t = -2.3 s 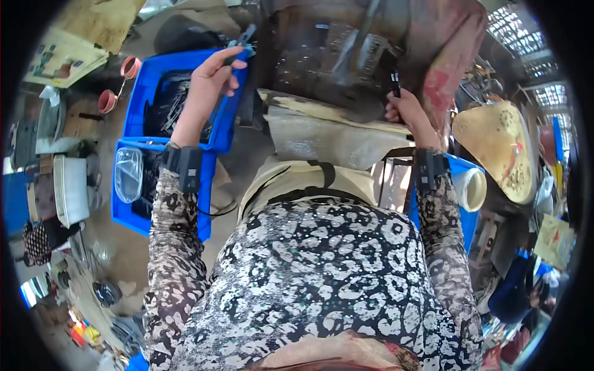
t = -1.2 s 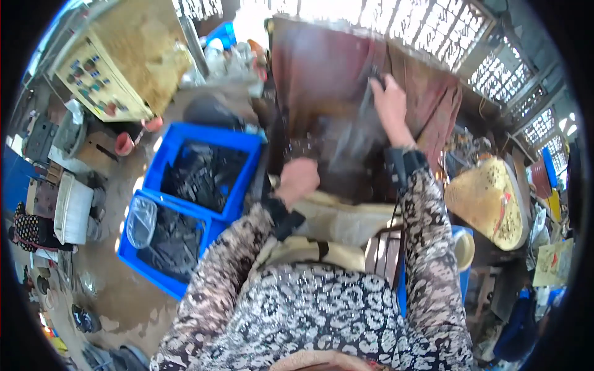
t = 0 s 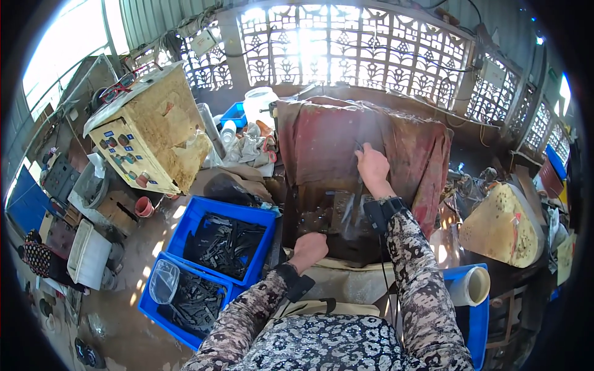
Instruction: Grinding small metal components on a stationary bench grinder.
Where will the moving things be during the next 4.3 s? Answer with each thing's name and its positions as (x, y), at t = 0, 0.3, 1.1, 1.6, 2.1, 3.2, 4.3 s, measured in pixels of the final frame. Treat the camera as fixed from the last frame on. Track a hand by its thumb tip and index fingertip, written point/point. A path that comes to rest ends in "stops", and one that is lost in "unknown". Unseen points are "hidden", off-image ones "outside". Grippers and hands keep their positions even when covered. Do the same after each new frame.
bunch of dark metal strips: (360, 149) (359, 149) (360, 148) (360, 147) (373, 208) (384, 253) (367, 240)
grinder clamp with metal lever handle: (358, 185) (357, 185) (358, 187) (358, 186) (357, 209) (358, 274) (358, 274)
left hand: (323, 244)/(321, 246) (322, 247)/(322, 248) (322, 246)/(323, 248) (322, 245)/(322, 246) (314, 216)/(320, 208) (321, 236)/(319, 238) (360, 252)/(355, 254)
right hand: (357, 152)/(366, 152) (357, 152)/(365, 151) (357, 151)/(365, 151) (358, 152)/(366, 151) (364, 211)/(370, 206) (381, 253)/(376, 255) (367, 233)/(367, 235)

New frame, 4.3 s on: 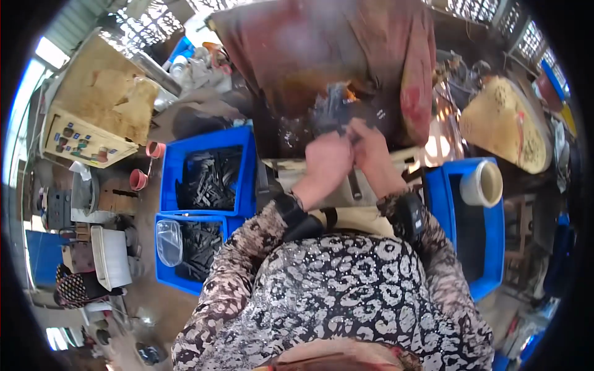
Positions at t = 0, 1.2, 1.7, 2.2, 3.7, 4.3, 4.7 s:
bunch of dark metal strips: (356, 132) (368, 178) (359, 202) (354, 64) (368, 109) (370, 124) (366, 125)
grinder clamp with metal lever handle: (353, 176) (353, 176) (349, 170) (332, 93) (333, 68) stops
dark flat metal strip: hidden hidden hidden hidden hidden (224, 151) (292, 116)
left hand: (349, 147)/(344, 150) (311, 129)/(323, 122) (306, 128)/(323, 122) (205, 146)/(205, 136) (216, 244)/(211, 243) (220, 156)/(212, 140) (291, 133)/(297, 128)
right hand: (354, 124)/(355, 126) (361, 187)/(358, 177) (359, 208)/(352, 191) (343, 75)/(347, 63) (365, 119)/(360, 111) (373, 139)/(370, 137) (372, 140)/(369, 137)

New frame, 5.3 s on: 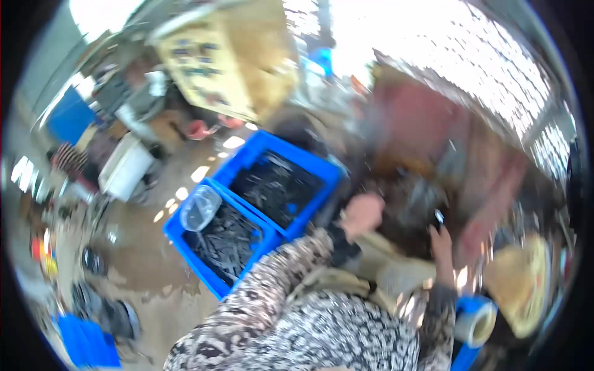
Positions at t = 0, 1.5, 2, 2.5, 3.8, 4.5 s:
bunch of dark metal strips: (438, 220) (462, 130) (460, 129) (465, 123) (465, 125) (456, 135)
left hand: (374, 214)/(374, 213) (384, 210)/(382, 211) (384, 205)/(384, 205) (385, 200)/(384, 199) (390, 203)/(387, 204) (376, 212)/(375, 212)
right hand: (432, 228)/(434, 228) (454, 135)/(463, 133) (453, 133)/(463, 132) (455, 130)/(464, 132) (455, 132)/(466, 134) (448, 139)/(454, 140)

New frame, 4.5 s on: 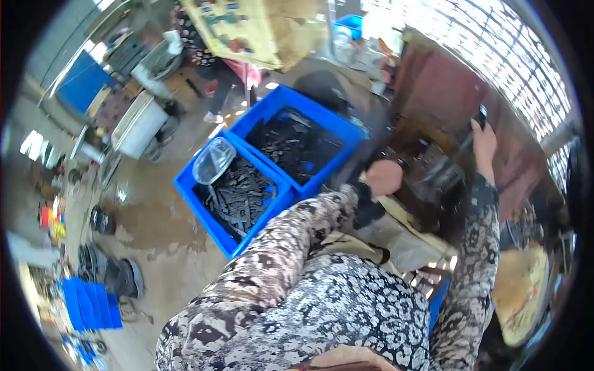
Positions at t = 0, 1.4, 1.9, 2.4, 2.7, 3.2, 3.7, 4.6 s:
bunch of dark metal strips: (482, 117) (454, 229) (457, 195) (448, 203) (445, 204) (444, 206) (442, 210) (409, 260)
grinder clamp with metal lever handle: (459, 150) (419, 242) (419, 242) (419, 242) (419, 242) (419, 242) (419, 242) (419, 235)
dark flat metal strip: hidden hidden hidden (451, 181) (446, 181) (442, 184) (440, 185) (425, 178)
left hand: (394, 180)/(392, 180) (397, 171)/(395, 170) (436, 204)/(429, 202) (446, 191)/(444, 195) (442, 189)/(444, 194) (441, 192)/(445, 195) (438, 192)/(443, 195) (411, 174)/(424, 174)
right hand: (473, 118)/(479, 122) (443, 234)/(442, 231) (448, 193)/(446, 189) (439, 207)/(439, 192) (443, 212)/(436, 199) (442, 212)/(434, 207) (444, 215)/(432, 211) (396, 264)/(407, 247)

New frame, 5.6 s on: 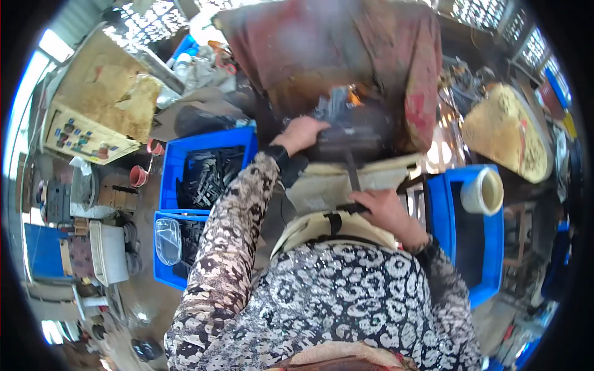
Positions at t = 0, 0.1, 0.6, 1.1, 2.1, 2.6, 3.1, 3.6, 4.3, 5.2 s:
bunch of dark metal strips: (353, 208) (354, 208) (353, 79) (334, 37) (381, 119) (381, 115) (384, 119) (384, 121) (382, 120) (359, 50)
grinder clamp with metal lever handle: (352, 172) (352, 172) (335, 94) (340, 74) stops
dark flat metal strip: hidden hidden hidden hidden hidden hidden hidden hidden (203, 146) (310, 117)
left hand: (313, 133)/(328, 127) (312, 134)/(324, 127) (306, 135)/(306, 121) (308, 137)/(307, 130) (311, 136)/(312, 128) (187, 212)/(185, 206) (203, 185)/(203, 184) (225, 174)/(223, 175) (212, 154)/(209, 150) (304, 128)/(303, 121)
right hand: (361, 212)/(353, 198) (362, 213)/(353, 199) (345, 85)/(346, 72) (331, 44)/(335, 38) (383, 128)/(387, 130) (382, 127)/(384, 128) (384, 128)/(386, 131) (382, 129)/(391, 130) (377, 128)/(375, 128) (349, 59)/(359, 55)

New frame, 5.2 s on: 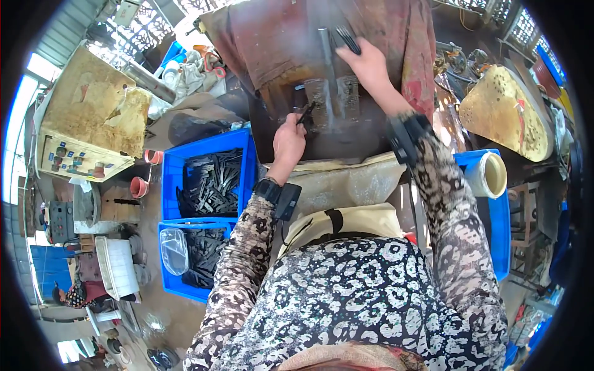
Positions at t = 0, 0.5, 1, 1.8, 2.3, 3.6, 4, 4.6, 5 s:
bunch of dark metal strips: (349, 41) (310, 29) (308, 27) (310, 28) (348, 139) (378, 128) (373, 129) (366, 115) (365, 114)
grinder clamp with metal lever handle: (329, 63) (325, 71) (321, 69) (326, 75) (335, 133) (356, 176) stops
dark flat metal strip: (305, 113) (303, 114) (301, 108) (299, 119) (286, 90) hidden (314, 118) (339, 107) (329, 112)
left hand: (300, 126)/(298, 118) (297, 128)/(297, 122) (296, 131)/(302, 121) (290, 132)/(296, 128) (288, 111)/(294, 97) (309, 129)/(310, 127) (302, 133)/(303, 133) (329, 123)/(329, 116) (325, 128)/(323, 121)
right hand: (340, 51)/(350, 46) (310, 36)/(322, 35) (308, 36)/(318, 35) (309, 36)/(321, 34) (345, 155)/(351, 142) (369, 127)/(367, 123) (366, 123)/(362, 120) (357, 117)/(355, 113) (356, 123)/(355, 114)

